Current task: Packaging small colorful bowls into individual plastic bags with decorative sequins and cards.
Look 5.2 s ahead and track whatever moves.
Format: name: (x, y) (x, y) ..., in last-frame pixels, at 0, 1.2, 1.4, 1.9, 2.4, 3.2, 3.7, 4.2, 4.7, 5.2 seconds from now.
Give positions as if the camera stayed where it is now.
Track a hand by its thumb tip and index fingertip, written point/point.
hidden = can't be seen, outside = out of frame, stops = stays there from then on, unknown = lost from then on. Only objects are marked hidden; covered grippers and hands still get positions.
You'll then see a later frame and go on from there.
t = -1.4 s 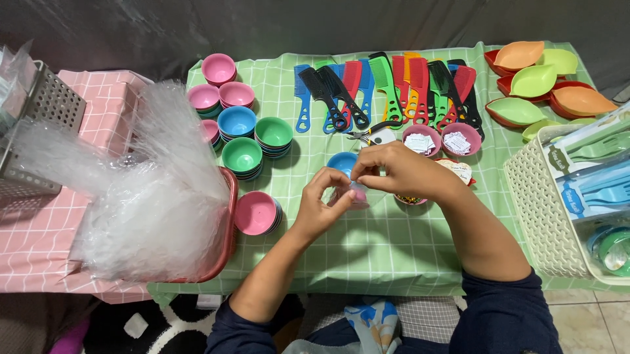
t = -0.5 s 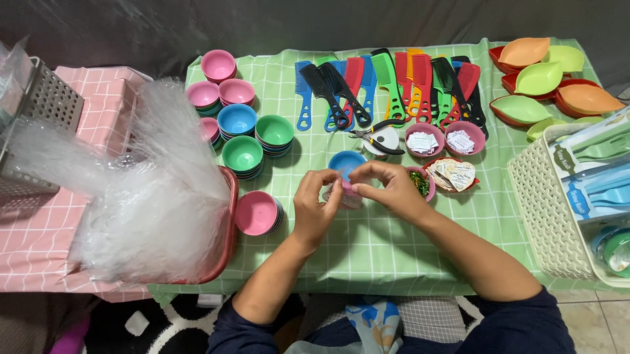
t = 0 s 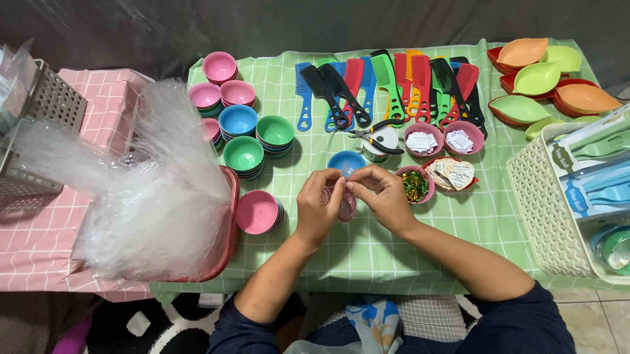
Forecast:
pink bowl in clear bag with heart card: (345, 205) (354, 205) (350, 196) (345, 192) (347, 185) (346, 189) stops
left hand: (342, 179)/(340, 176) (345, 183)/(345, 180) (340, 183)/(340, 182) (341, 184)/(340, 184) (347, 180)/(347, 179) (345, 183)/(345, 181) (342, 179)/(343, 180) (351, 187)/(349, 183) (352, 188)/(352, 188) (344, 183)/(345, 183)
right hand: (348, 186)/(350, 177) (352, 184)/(354, 161) (352, 186)/(353, 173) (349, 188)/(345, 182) (353, 181)/(347, 177) (353, 183)/(349, 177) (351, 186)/(344, 182) (357, 180)/(350, 179) (353, 182)/(353, 182) (350, 190)/(352, 171)

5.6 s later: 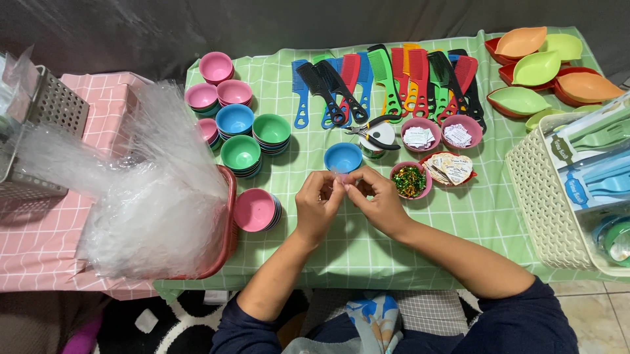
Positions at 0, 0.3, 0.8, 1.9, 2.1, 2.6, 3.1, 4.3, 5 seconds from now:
pink bowl in clear bag with heart card: (339, 187) (341, 185) (340, 178) (356, 214) (357, 217) (360, 212) (352, 208) (355, 209) (357, 214)
left hand: (337, 180)/(336, 181) (340, 177)/(339, 178) (347, 184)/(343, 175) (358, 196)/(364, 190) (357, 195)/(366, 195) (358, 198)/(363, 203) (345, 185)/(351, 192) (350, 187)/(357, 194) (356, 191)/(361, 198)
right hand: (347, 185)/(343, 183) (346, 184)/(344, 183) (355, 177)/(349, 177) (364, 189)/(363, 192) (365, 190)/(364, 192) (362, 188)/(359, 191) (404, 172)/(402, 167) (421, 192)/(424, 193) (408, 183)/(403, 184)

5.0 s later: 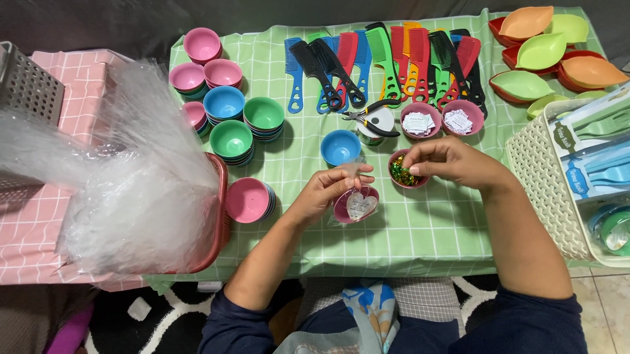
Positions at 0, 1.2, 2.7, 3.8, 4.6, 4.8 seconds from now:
pink bowl in clear bag with heart card: (356, 205) (343, 183) (363, 218) (364, 207) (366, 207) (368, 211)
metallic twist tie: (408, 171) (362, 176) (368, 192) (370, 186) (371, 187) (376, 192)
left hand: (355, 181)/(360, 188) (355, 179)/(361, 180) (362, 196)/(365, 192) (359, 189)/(367, 185) (362, 190)/(368, 188) (365, 195)/(370, 195)
right hand: (409, 172)/(404, 173) (366, 174)/(373, 176) (374, 192)/(371, 194) (377, 184)/(374, 186) stops

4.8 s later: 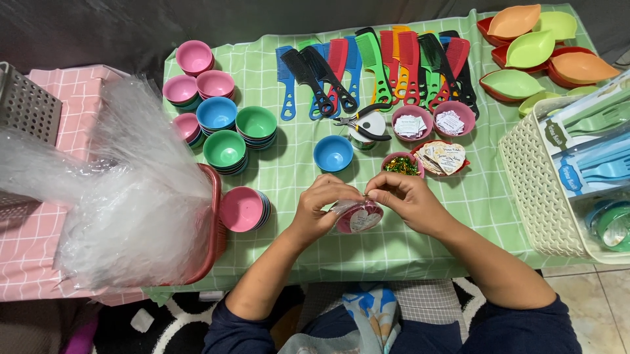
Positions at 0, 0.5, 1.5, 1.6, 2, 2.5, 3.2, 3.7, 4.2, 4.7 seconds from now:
pink bowl in clear bag with heart card: (359, 216) (362, 227) (359, 222) (360, 222) (353, 212) (354, 210) (351, 206) (351, 206) (348, 208) (352, 185)
left hand: (356, 201)/(361, 201) (364, 209)/(368, 208) (353, 201)/(352, 187) (353, 201)/(350, 189) (363, 210)/(358, 183) (361, 199)/(358, 187) (357, 194)/(354, 187) (356, 191)/(358, 186) (354, 189)/(355, 186) (354, 195)/(349, 159)
right hand: (369, 193)/(363, 195) (362, 201)/(361, 205) (369, 198)/(363, 197) (367, 196)/(356, 187) (361, 189)/(359, 187) (365, 186)/(366, 186) (367, 202)/(366, 196) (367, 197)/(366, 196) (365, 199)/(364, 200) (374, 197)/(376, 176)

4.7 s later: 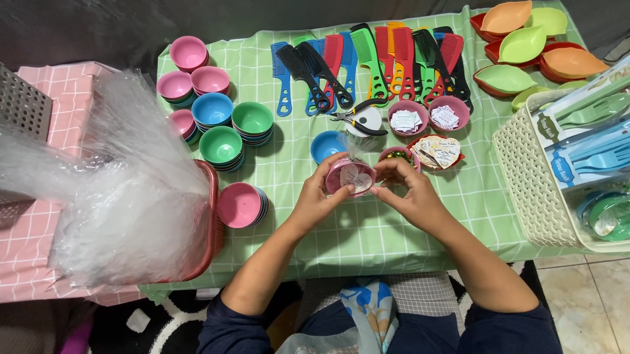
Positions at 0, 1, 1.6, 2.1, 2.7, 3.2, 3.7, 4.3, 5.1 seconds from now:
pink bowl in clear bag with heart card: (350, 178) (339, 184) (357, 185) outside outside outside (615, 217) stops
left hand: (352, 189)/(346, 153) (301, 173)/(343, 169) (326, 183)/(352, 168) (324, 182)/(346, 164) (323, 177)/(349, 169) (294, 175)/(325, 166) (287, 170)/(322, 164) (289, 167)/(314, 159) (182, 256)/(179, 266)
right hand: (372, 190)/(374, 169) (355, 186)/(348, 176) (359, 180)/(359, 172) outside outside outside (619, 156)/outside (445, 100)/(448, 102) (420, 110)/(425, 113)

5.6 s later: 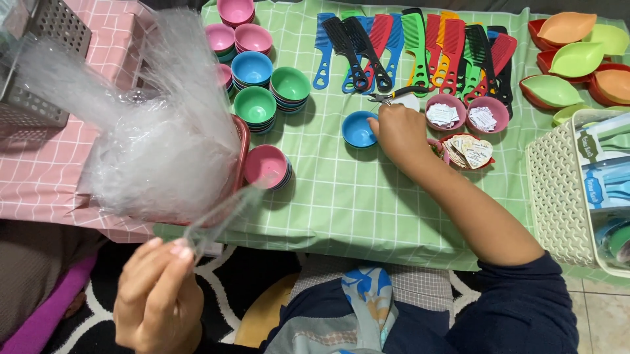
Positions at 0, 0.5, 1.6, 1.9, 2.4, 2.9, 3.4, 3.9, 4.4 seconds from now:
small blue bowl: (360, 129) (359, 135) (369, 160) (362, 175) (374, 171) (388, 148) (375, 153) (377, 160) (378, 160)
clear plastic bag: (224, 214) (358, 219) (343, 199) (350, 215) (368, 208) (385, 187) (366, 187) stops
left hand: (189, 244)/(187, 256) (355, 184)/(354, 183) (358, 159)/(353, 144) (356, 156)/(357, 152) (371, 142)/(377, 143) (372, 130)/(393, 153) (365, 134)/(385, 147) (368, 144)/(381, 154) (367, 144)/(377, 154)
right hand: (369, 121)/(388, 123) (375, 119)/(380, 125) (388, 147)/(386, 145) (377, 158)/(375, 157) (378, 159)/(375, 157) (394, 138)/(390, 122) (415, 127)/(409, 113) (475, 155)/(483, 147) (470, 157)/(476, 141)

